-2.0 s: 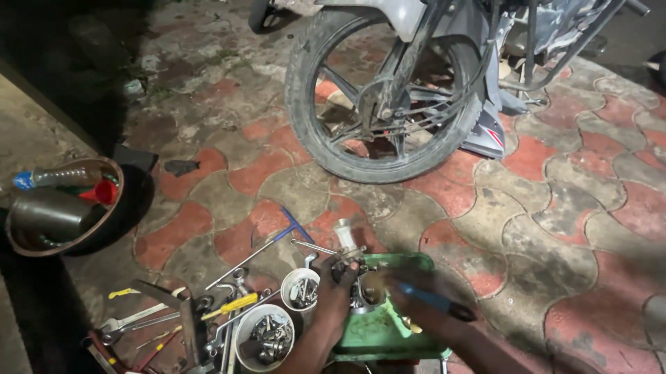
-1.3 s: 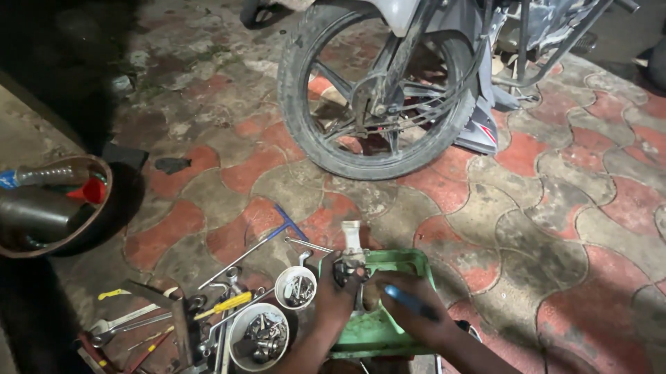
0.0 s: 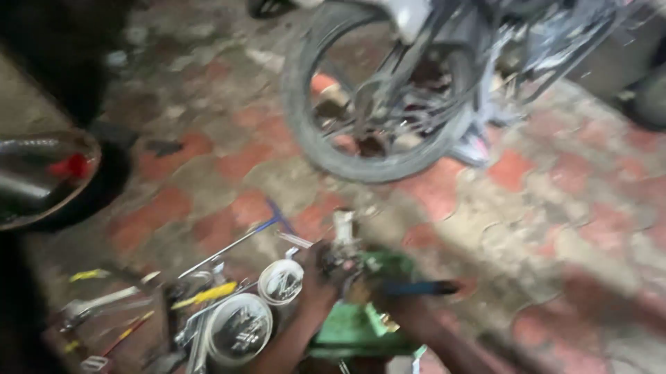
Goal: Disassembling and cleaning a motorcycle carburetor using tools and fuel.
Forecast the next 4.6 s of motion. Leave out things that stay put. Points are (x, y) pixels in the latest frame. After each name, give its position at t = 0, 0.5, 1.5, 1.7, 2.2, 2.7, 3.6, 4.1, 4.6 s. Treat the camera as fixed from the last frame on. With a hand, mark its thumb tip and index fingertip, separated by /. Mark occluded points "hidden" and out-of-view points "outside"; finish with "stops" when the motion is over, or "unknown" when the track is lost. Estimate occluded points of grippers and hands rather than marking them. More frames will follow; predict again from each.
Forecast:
metal carburetor body: (344, 262) (337, 262) (342, 256) (346, 259) (345, 260) (334, 256) (332, 265) (326, 267) (328, 262)
blue-handled cleaning brush: (406, 288) (380, 294) (420, 280) (402, 308) (415, 295) (402, 292) (422, 278) (380, 315) (373, 322)
left hand: (346, 267)/(328, 243) (345, 265)/(328, 243) (340, 252)/(332, 241) (342, 253)/(337, 242) (339, 251)/(334, 240) (330, 249)/(326, 240) (315, 247)/(343, 249) (318, 255)/(336, 257) (326, 250)/(330, 248)
right hand: (378, 296)/(372, 285) (367, 302)/(357, 295) (373, 285)/(361, 272) (366, 292)/(359, 279) (377, 294)/(367, 282) (373, 295)/(366, 278) (384, 273)/(379, 258) (376, 299)/(367, 283) (362, 304)/(352, 287)

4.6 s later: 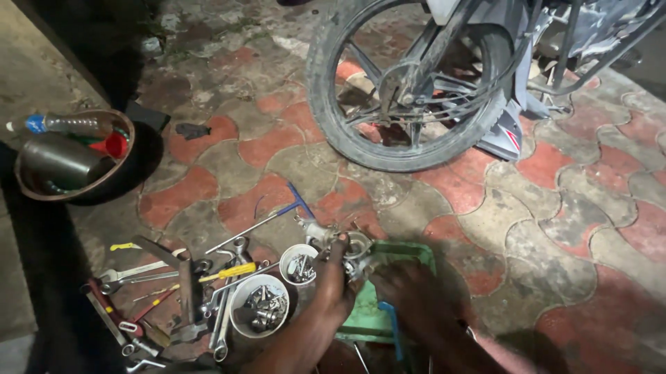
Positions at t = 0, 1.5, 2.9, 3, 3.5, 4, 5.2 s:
metal carburetor body: (347, 250) (349, 256) (347, 253) (347, 252) (354, 251) (357, 264) (356, 267)
blue-handled cleaning brush: (388, 314) (403, 298) (392, 299) (415, 283) (416, 284) (418, 293) (397, 291)
left hand: (345, 238)/(349, 237) (343, 239)/(356, 244) (339, 238)/(359, 242) (338, 238)/(357, 241) (336, 238)/(363, 239) (342, 245)/(368, 247) (350, 245)/(366, 253)
right hand: (378, 294)/(370, 277) (382, 299)/(374, 272) (384, 285)/(385, 266) (394, 284)/(391, 264) (404, 272)/(402, 255) (394, 283)/(381, 263) (391, 292)/(379, 265)

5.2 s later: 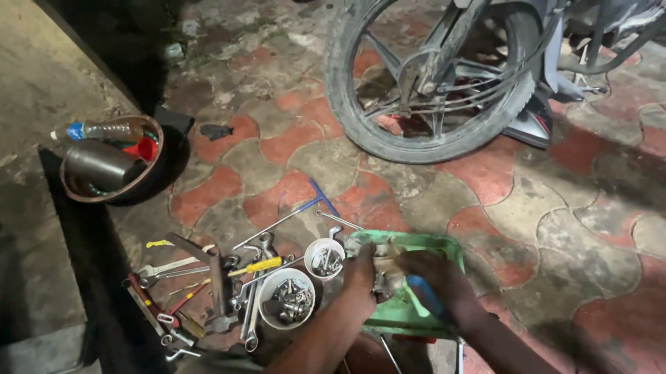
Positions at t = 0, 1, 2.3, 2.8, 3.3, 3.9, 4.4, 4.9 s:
metal carburetor body: (379, 265) (380, 242) (379, 244) (324, 185) (331, 224) (360, 251) (378, 251) (381, 252)
blue-handled cleaning brush: (420, 289) (458, 280) (425, 320) (501, 275) (485, 261) (476, 262) (463, 275) (451, 283)
left hand: (372, 242)/(388, 250) (360, 227)/(389, 225) (370, 230)/(385, 230) (296, 174)/(323, 169) (306, 195)/(333, 201) (354, 226)/(369, 238) (369, 234)/(380, 236) (375, 235)/(385, 235)
right hand: (414, 290)/(401, 262) (424, 275)/(419, 258) (404, 307)/(392, 280) (440, 255)/(440, 236) (431, 251)/(430, 231) (432, 257)/(433, 242) (423, 274)/(423, 256) (435, 281)/(423, 256)

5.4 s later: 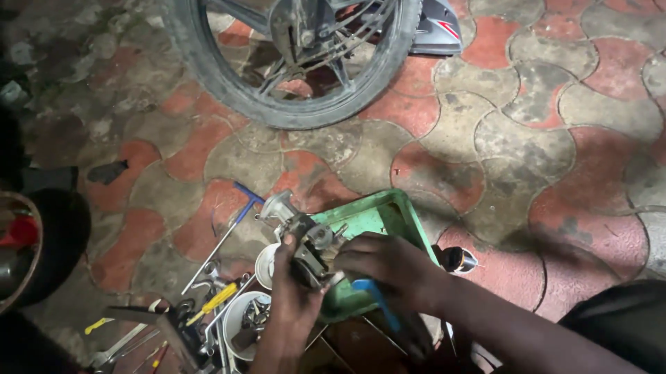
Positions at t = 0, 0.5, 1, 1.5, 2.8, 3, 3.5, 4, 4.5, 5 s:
metal carburetor body: (310, 244) (312, 249) (308, 245) (312, 248) (309, 250) (309, 249) (308, 242) (297, 238) (307, 242) (309, 246)
blue-handled cleaning brush: (375, 296) (389, 276) (372, 286) (383, 274) (389, 271) (379, 284) (434, 233) (406, 280) (368, 288) (382, 282)
left hand: (286, 239)/(308, 228) (288, 234)/(311, 225) (290, 234)/(316, 226) (289, 237)/(314, 231) (288, 234)/(312, 227) (289, 234)/(311, 224) (274, 238)/(304, 226) (270, 251)/(297, 224) (290, 245)/(303, 223) (297, 247)/(305, 226)
right hand: (365, 268)/(342, 253) (372, 273)/(347, 251) (349, 274)/(330, 253) (369, 264)/(349, 240) (367, 264)/(345, 251) (364, 281)/(337, 265) (382, 238)/(366, 222) (363, 285)/(357, 259) (352, 278)/(335, 256) (354, 271)/(342, 257)

